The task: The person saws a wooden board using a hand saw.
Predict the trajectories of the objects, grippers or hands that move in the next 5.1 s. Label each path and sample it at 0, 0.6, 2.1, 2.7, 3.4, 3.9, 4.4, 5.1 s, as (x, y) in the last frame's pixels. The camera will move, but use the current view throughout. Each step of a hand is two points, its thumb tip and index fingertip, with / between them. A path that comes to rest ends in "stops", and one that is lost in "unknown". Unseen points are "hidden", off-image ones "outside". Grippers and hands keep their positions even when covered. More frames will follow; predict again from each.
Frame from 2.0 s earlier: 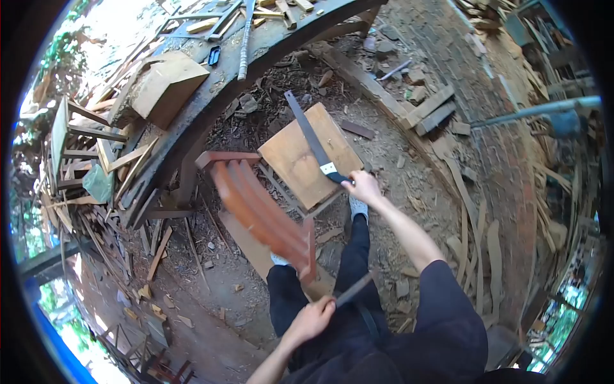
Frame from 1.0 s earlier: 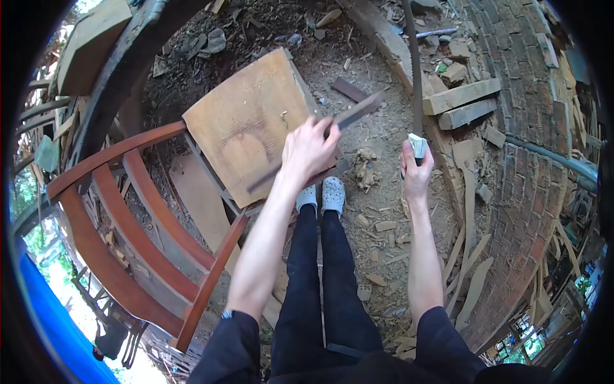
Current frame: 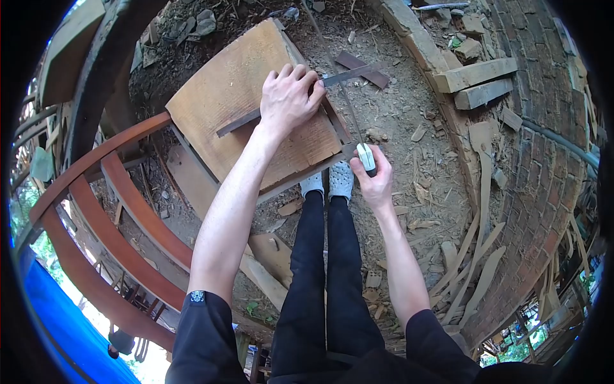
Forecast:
hand saw: (344, 94) (328, 100) (330, 95) (335, 102) (336, 104) (342, 115) (364, 99) (344, 78)
dark wooden board: (296, 96) (298, 94) (296, 92) (295, 94) (298, 93) (296, 91) (292, 82) (293, 87)
left hand: (320, 81)/(312, 80) (319, 81)/(313, 78) (318, 80)/(312, 75) (314, 94)/(307, 83) (314, 93)/(304, 85) (314, 90)/(302, 84) (307, 74)/(298, 62) (312, 79)/(302, 69)
right hand: (348, 159)/(357, 149) (342, 170)/(351, 161) (340, 167)/(348, 159) (345, 181)/(353, 174) (345, 177)/(353, 174) (351, 198)/(358, 194) (368, 194)/(374, 186) (349, 161)/(355, 160)

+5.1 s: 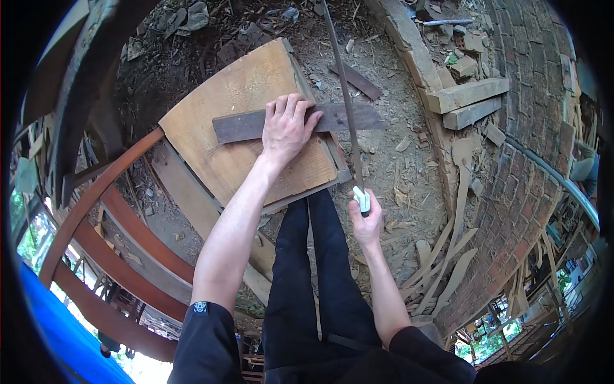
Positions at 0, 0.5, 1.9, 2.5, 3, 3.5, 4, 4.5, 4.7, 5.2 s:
hand saw: (349, 113) (342, 95) (325, 103) (401, 88) (429, 76) (337, 101) (337, 112) (338, 120) (337, 128) (336, 121)
dark wooden board: (299, 121) (305, 120) (301, 110) (312, 117) stops
left hand: (318, 113)/(310, 102) (316, 113)/(307, 103) (294, 109)/(286, 103) (223, 124)/(209, 123) (256, 121)/(238, 114) (298, 107)/(293, 105) stops
right hand: (348, 199)/(351, 193) (349, 178)/(351, 176) (328, 183)/(338, 176) (372, 127)/(388, 130) (381, 112)/(389, 117) (346, 179)/(351, 169) (350, 182)/(347, 175) (348, 189)/(347, 183) (349, 197)/(347, 192) (348, 193)/(345, 189)

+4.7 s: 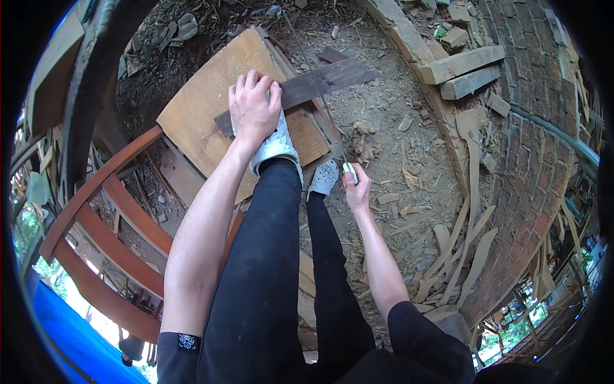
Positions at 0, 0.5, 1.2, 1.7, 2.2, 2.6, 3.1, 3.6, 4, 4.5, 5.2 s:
hand saw: (324, 104) (321, 96) (322, 86) (324, 80) (325, 81) (323, 80) (326, 91) (322, 84) (323, 85) (319, 79) (324, 86)
right hand: (343, 170)/(344, 168) (342, 166)/(342, 165) (345, 157)/(341, 160) (350, 155)/(340, 160) (345, 155)/(345, 161) (342, 151)/(342, 156) (345, 164)/(346, 165) (342, 150)/(344, 154) (341, 150)/(342, 153) (338, 140)/(339, 145) (346, 155)/(347, 161)

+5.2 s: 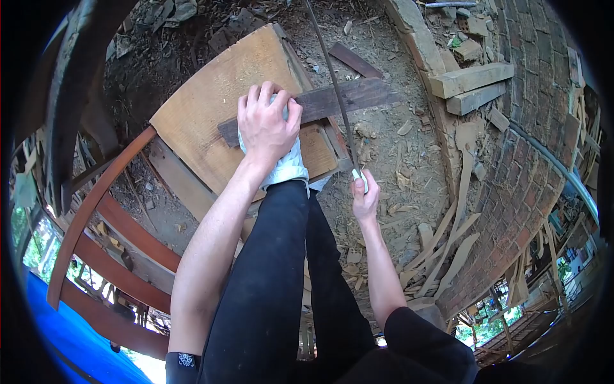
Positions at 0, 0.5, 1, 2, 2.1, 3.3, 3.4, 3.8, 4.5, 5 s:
hand saw: (339, 98) (338, 100) (337, 102) (332, 88) (336, 96) (340, 127) (340, 129) (333, 87) (335, 87) (343, 107)
right hand: (356, 177)/(353, 177) (355, 182)/(352, 183) (354, 183)/(352, 183) (352, 167)/(352, 170) (353, 172)/(353, 176) (352, 208)/(352, 205) (355, 210)/(354, 206) (350, 163)/(351, 165) (355, 168)/(354, 174) (361, 188)/(361, 195)

